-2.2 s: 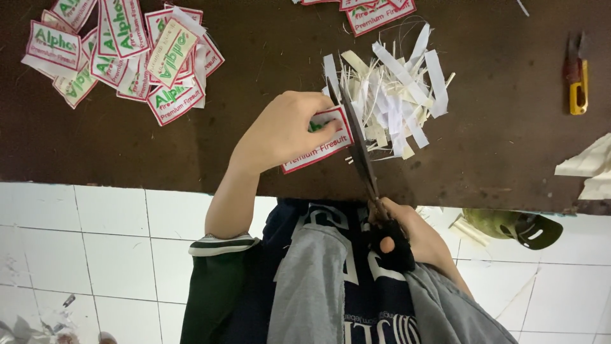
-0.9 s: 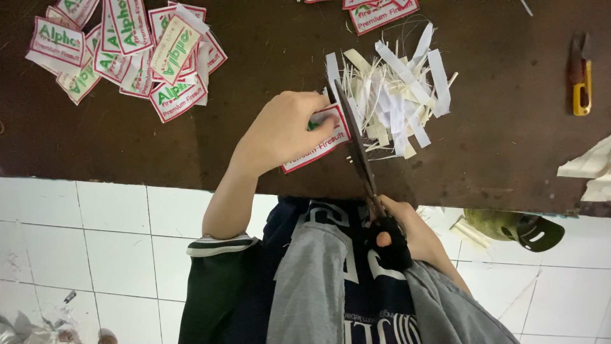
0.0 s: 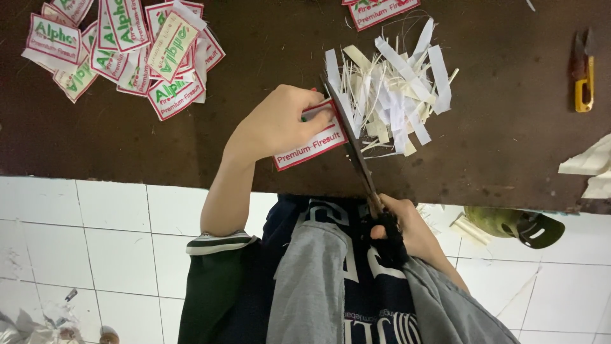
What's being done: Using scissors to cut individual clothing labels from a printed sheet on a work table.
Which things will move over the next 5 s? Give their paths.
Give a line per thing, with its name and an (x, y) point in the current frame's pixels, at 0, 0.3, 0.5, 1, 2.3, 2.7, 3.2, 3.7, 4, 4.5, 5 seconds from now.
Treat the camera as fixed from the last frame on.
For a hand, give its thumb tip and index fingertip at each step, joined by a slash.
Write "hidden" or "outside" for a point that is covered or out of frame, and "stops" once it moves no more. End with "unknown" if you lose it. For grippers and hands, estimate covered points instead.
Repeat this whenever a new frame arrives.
red-bordered Alpha label: (307, 136) (308, 135) (314, 124) (327, 64) (326, 82) (332, 89) (334, 91) (329, 90) (323, 94) (332, 102) (331, 104)
left hand: (326, 112)/(319, 127) (326, 112)/(321, 127) (322, 104)/(323, 109) (301, 73)/(295, 64) (353, 117)/(342, 130) (355, 122)/(346, 132) (356, 124)/(348, 135) (357, 123)/(347, 130) (338, 98)/(336, 100) (350, 109)/(341, 105) (350, 112)/(339, 109)
right hand: (367, 230)/(379, 224) (362, 227)/(383, 222) (365, 224)/(383, 220) (389, 227)/(377, 225) (383, 240)/(365, 211) (383, 237)/(374, 218) (383, 234)/(376, 218) (375, 224)/(381, 219) (373, 228)/(380, 221) (379, 234)/(375, 221) (375, 231)/(375, 218)

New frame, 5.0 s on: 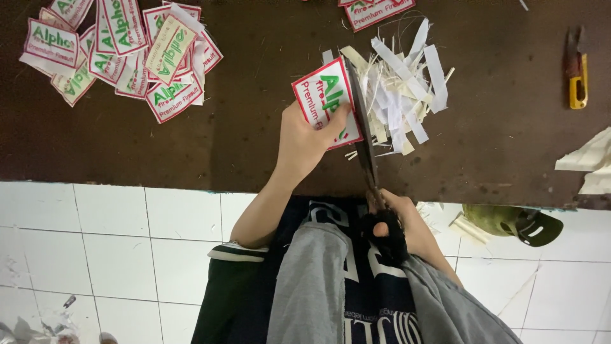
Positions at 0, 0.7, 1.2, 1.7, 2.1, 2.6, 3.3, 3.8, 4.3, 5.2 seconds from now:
red-bordered Alpha label: (329, 103) (330, 104) (337, 119) (335, 119) (334, 118) (333, 118) (341, 135) (340, 137) (334, 130) hidden
left hand: (348, 111)/(337, 109) (342, 101)/(335, 100) (350, 117)/(343, 111) (349, 118)/(341, 109) (346, 117)/(341, 108) (346, 114)/(340, 106) (354, 128)/(350, 125) (352, 132)/(348, 127) (337, 126)/(338, 126) unknown
right hand: (374, 230)/(375, 217) (371, 227)/(373, 216) (383, 230)/(366, 214) (376, 224)/(370, 215) (368, 225)/(374, 216) (366, 222)/(377, 218) (383, 233)/(370, 215) (374, 223)/(373, 216) (372, 214)/(377, 218) (393, 199)/(387, 206)

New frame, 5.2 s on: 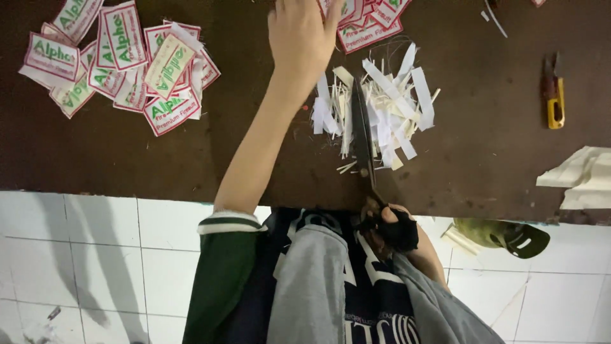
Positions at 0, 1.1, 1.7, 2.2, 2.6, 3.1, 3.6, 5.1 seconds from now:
red-bordered Alpha label: (169, 66) (170, 61) (320, 106) (324, 141) (322, 144) (316, 136) (314, 131) (307, 138)
right hand: (385, 208)/(379, 214) (385, 196)/(369, 201) (371, 246)/(360, 215) (390, 247)/(362, 213) (391, 239)/(364, 214) (384, 241)/(360, 211) (382, 241)/(358, 214) (366, 236)/(370, 228)

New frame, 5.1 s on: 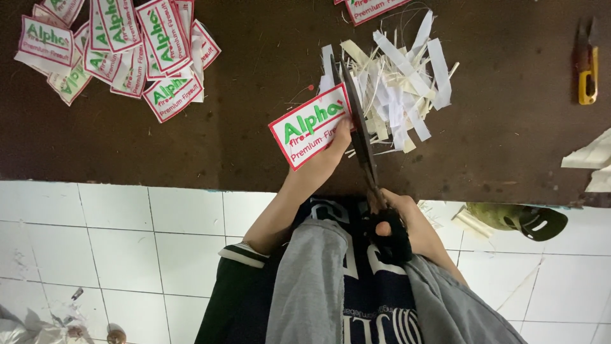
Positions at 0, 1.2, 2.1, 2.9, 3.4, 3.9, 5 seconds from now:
large black scissors: (368, 172) (367, 172) (369, 171) (397, 163) (392, 160) (389, 163) (376, 175)
red-bordered Alpha label: (163, 35) (163, 35) (163, 35) (163, 35) (163, 35) (160, 37) (330, 113)
left hand: (359, 125)/(344, 121) (361, 135)/(351, 125) (363, 138)/(357, 125) unknown
right hand: (375, 227)/(379, 218) (373, 235)/(376, 221) (364, 225)/(380, 219) (402, 205)/(396, 210) (395, 198)/(392, 208) (393, 200)/(393, 210) (393, 238)/(369, 212)

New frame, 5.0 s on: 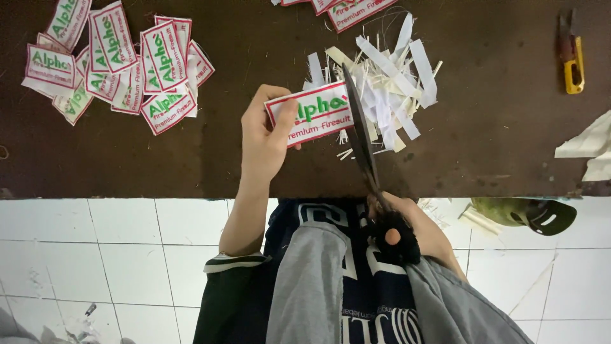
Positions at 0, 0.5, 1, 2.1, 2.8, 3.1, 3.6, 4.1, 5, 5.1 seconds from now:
red-bordered Alpha label: (310, 115) (310, 114) (304, 121) (300, 125) (299, 125) (292, 121) (281, 91) (308, 99) stops
left hand: (291, 102)/(295, 102) (332, 133)/(332, 109) (341, 118)/(340, 125) (343, 124)/(333, 127) (344, 125)/(334, 129) (325, 119)/(326, 130) (317, 112)/(316, 127) (337, 130)/(330, 141) stops
right hand: (388, 235)/(365, 211) (385, 232)/(368, 215) (375, 235)/(370, 206) (378, 231)/(370, 218) (361, 222)/(373, 219) (356, 218)/(374, 219) (383, 235)/(365, 211) (377, 239)/(365, 207) (375, 232)/(369, 221) (373, 231)/(368, 221)

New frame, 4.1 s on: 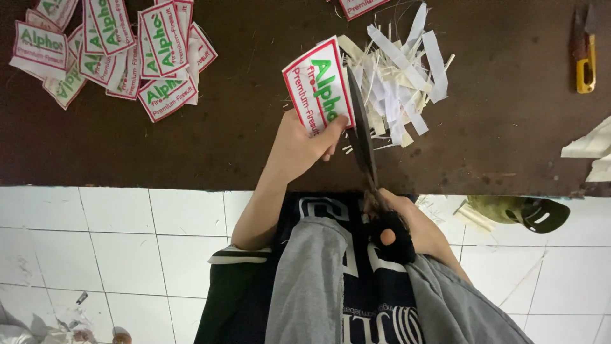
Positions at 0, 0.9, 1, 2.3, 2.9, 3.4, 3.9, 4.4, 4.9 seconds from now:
red-bordered Alpha label: (319, 89) (322, 92) (320, 91) (319, 97) (330, 115) (328, 116) (321, 114) (292, 113) (299, 128)
left hand: (345, 122)/(337, 133) (346, 125)/(338, 133) (345, 125)/(337, 132) (338, 105)/(333, 100) (344, 120)/(340, 116) (343, 118)/(339, 113) (323, 114)/(326, 104) (292, 99)/(291, 97) (314, 119)/(310, 107)
right hand: (380, 235)/(367, 202) (379, 228)/(372, 217) (377, 226)/(371, 216) (368, 229)/(372, 218) (379, 228)/(365, 208) (367, 219)/(370, 215) (362, 215)/(377, 216) (376, 231)/(362, 215) (381, 242)/(372, 223)

